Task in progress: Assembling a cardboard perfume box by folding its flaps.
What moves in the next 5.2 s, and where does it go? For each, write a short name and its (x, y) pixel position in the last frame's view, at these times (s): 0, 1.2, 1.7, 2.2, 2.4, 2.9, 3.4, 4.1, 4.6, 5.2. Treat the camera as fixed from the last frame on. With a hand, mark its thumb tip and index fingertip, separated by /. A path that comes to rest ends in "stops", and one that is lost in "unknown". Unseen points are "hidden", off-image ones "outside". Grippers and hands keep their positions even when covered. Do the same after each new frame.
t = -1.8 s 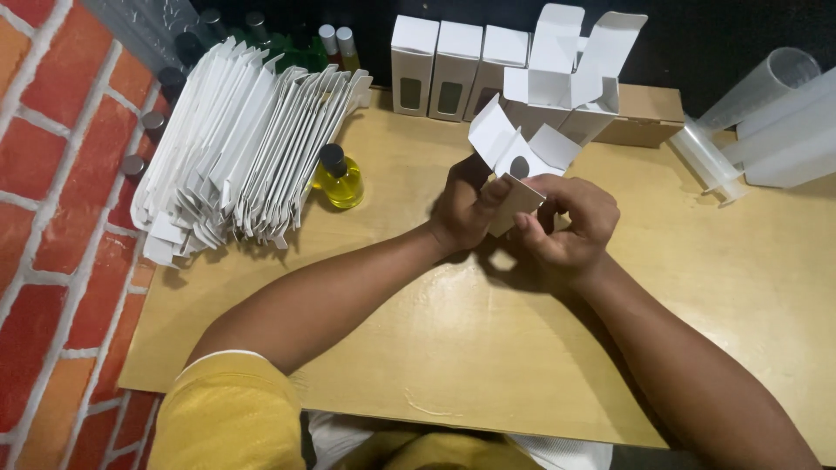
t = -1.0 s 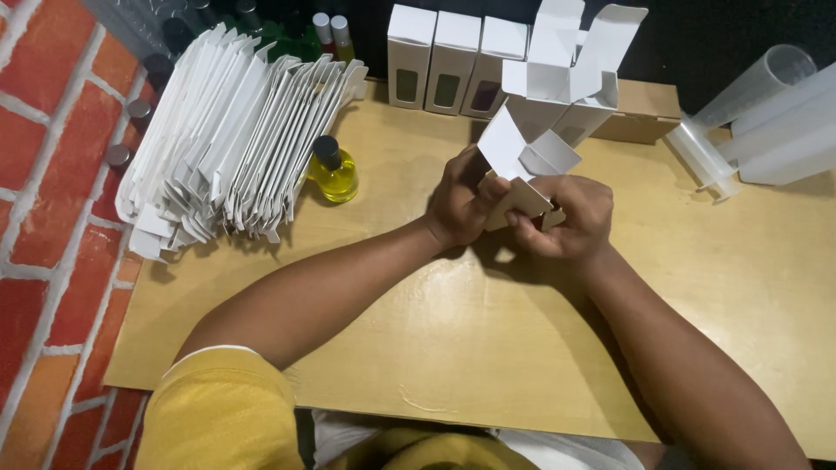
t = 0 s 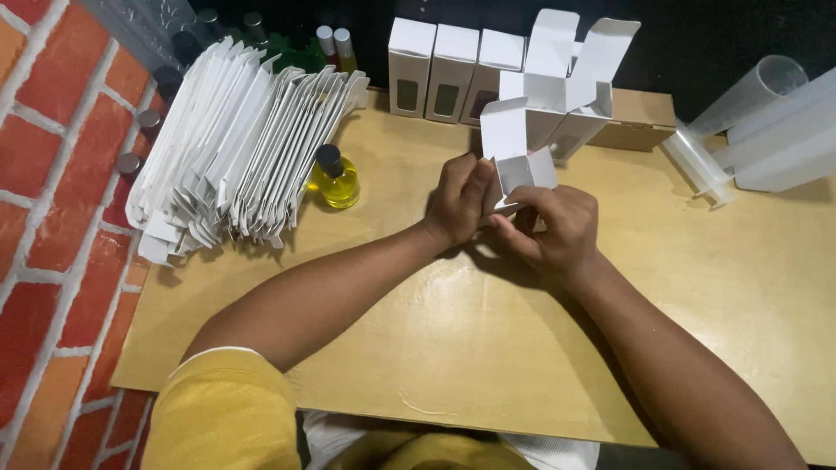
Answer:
left hand: (484, 157)/(481, 200) (501, 182)/(503, 148) (492, 179)/(519, 147) (484, 170)/(501, 130) (483, 164)/(505, 131) (519, 213)/(502, 159) (520, 196)/(513, 156) (507, 188)/(524, 156) (504, 180)/(531, 124) (506, 191)/(514, 135)
right hand: (492, 214)/(510, 198) (518, 207)/(546, 157) (521, 212)/(567, 162) (531, 194)/(564, 140) (527, 199)/(569, 150) (522, 208)/(560, 164) (520, 204)/(586, 147) (552, 197)/(573, 157) (573, 177)/(576, 176) (543, 192)/(554, 138)

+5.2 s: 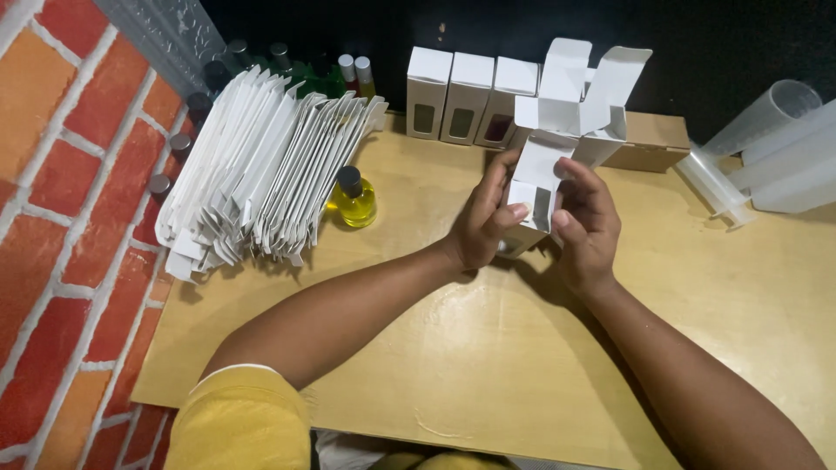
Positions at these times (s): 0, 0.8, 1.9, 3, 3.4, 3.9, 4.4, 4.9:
white cardboard perfume box: (529, 213) (565, 190) (555, 167) (562, 169) (563, 171) (511, 172) stops
left hand: (522, 212)/(530, 156) (498, 178)/(499, 137) (525, 173)/(522, 171) (540, 217)/(516, 154) (550, 219)/(518, 145) (498, 153)/(501, 158) (504, 157)/(498, 153) (493, 175)/(490, 177)
right hand: (560, 213)/(570, 159) (563, 210)/(597, 160) (549, 189)/(574, 202) (566, 179)/(647, 135) (582, 184)/(646, 134) (514, 268)/(538, 239) (390, 176)/(385, 159) (376, 158)/(358, 144)

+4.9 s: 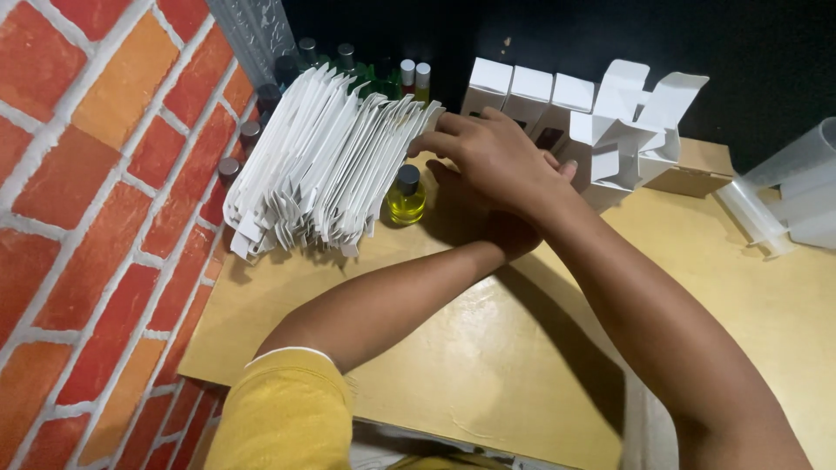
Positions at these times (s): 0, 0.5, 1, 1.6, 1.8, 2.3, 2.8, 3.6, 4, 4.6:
white cardboard perfume box: hidden (398, 165) (391, 166) (437, 142) (549, 184) (607, 227) (600, 249) (573, 193) (579, 211) (720, 215)
left hand: (538, 192)/(534, 193) (556, 208)/(551, 214) (530, 212)/(524, 223) (546, 174)/(547, 178) (551, 174)/(569, 171) (534, 211)/(571, 200) (592, 271)/(589, 223) (569, 180)/(560, 187) (580, 213)/(565, 211) (557, 184)/(550, 146)
right hand: (431, 166)/(417, 151) (410, 171)/(404, 156) (416, 152)/(410, 145) (500, 122)/(511, 109) (616, 181)/(621, 164) (632, 249)/(629, 244) (604, 271)/(596, 255) (590, 266)/(582, 240) (593, 274)/(590, 246) (717, 247)/(717, 224)

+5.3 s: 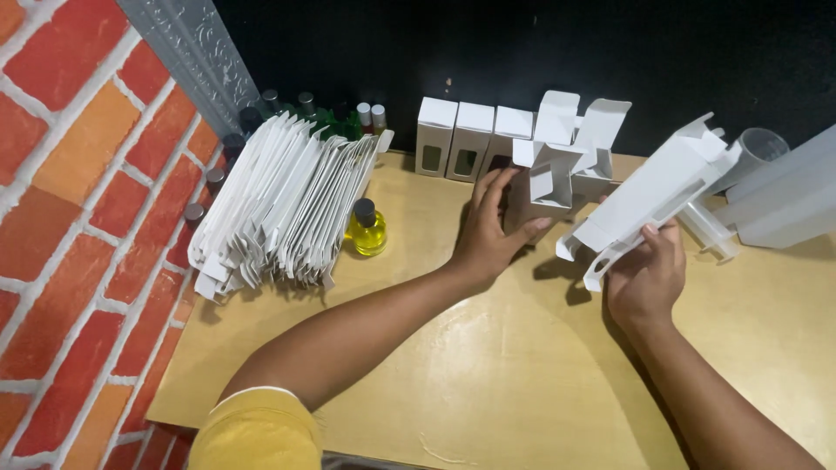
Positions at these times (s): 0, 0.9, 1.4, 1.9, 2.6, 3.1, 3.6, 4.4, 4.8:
white cardboard perfume box: (649, 200) (587, 252) (590, 268) (564, 278) (557, 293) (581, 287) (573, 302) (547, 302) (578, 287)
left hand: (544, 220)/(514, 169) (543, 256)/(532, 248) (536, 261)/(529, 264) (543, 323)/(525, 278) (529, 289)/(537, 265) (536, 266)/(528, 275) (535, 309)/(550, 279) (530, 283)/(556, 247) (542, 276)/(551, 267)
right hand: (646, 227)/(647, 204) (602, 277)/(617, 258) (560, 315)/(582, 269) (552, 305)/(576, 281) (556, 317)/(550, 302) (616, 296)/(585, 290) (545, 327)/(569, 290) (565, 318)/(543, 284) (589, 287)/(603, 294)

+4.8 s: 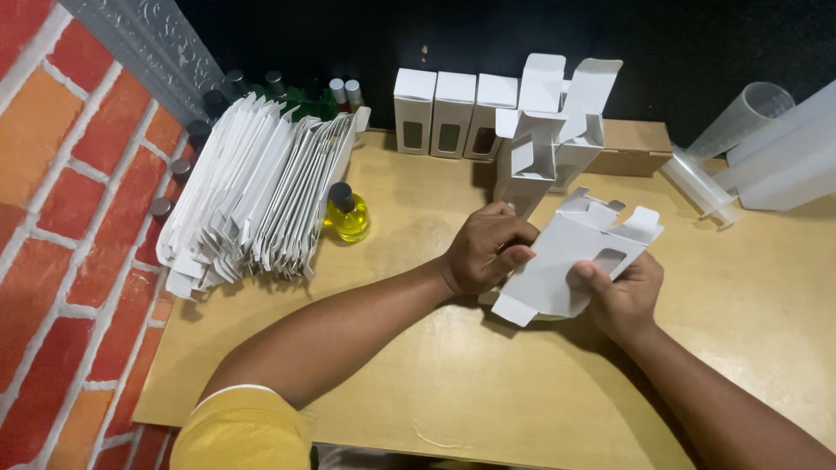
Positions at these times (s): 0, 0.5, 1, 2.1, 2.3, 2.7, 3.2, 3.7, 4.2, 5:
left hand: (531, 256)/(541, 245) (548, 267)/(560, 253) (538, 345)/(567, 221) (554, 320)/(572, 227) (551, 317)/(566, 230) (553, 319)/(562, 231) (549, 313)/(549, 241) (548, 307)/(562, 242) (548, 296)/(535, 238) (542, 290)/(536, 231)
right hand: (583, 263)/(598, 269) (565, 322)/(573, 240) (540, 310)/(540, 300) (552, 310)/(550, 273) (586, 303)/(633, 213) (586, 298)/(630, 265) (605, 283)/(614, 271) (604, 303)/(595, 269) (596, 280)/(599, 269) (587, 281)/(614, 258)

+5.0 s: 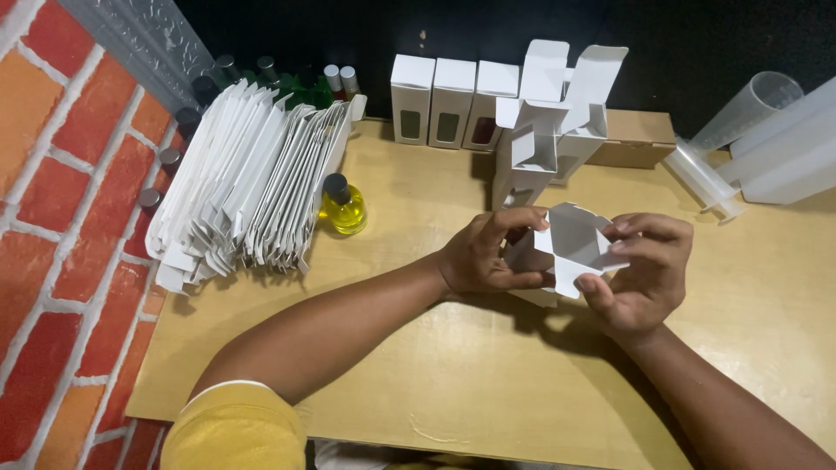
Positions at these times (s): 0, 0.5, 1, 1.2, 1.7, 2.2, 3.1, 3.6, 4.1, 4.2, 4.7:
left hand: (541, 283)/(536, 223) (542, 284)/(535, 217) (547, 281)/(539, 212) (549, 276)/(542, 207) (550, 281)/(561, 247) (551, 285)/(553, 255) (552, 273)/(549, 213) (551, 271)/(546, 216) (554, 281)/(554, 219) (552, 281)/(549, 219) (554, 280)/(556, 228)
right hand: (587, 275)/(615, 252) (588, 264)/(608, 246) (582, 270)/(608, 255) (581, 270)/(607, 251) (580, 275)/(604, 247) (576, 279)/(597, 250) (592, 281)/(573, 249) (581, 288)/(591, 251) (577, 287)/(593, 235) (581, 283)/(606, 241) (592, 261)/(597, 228)

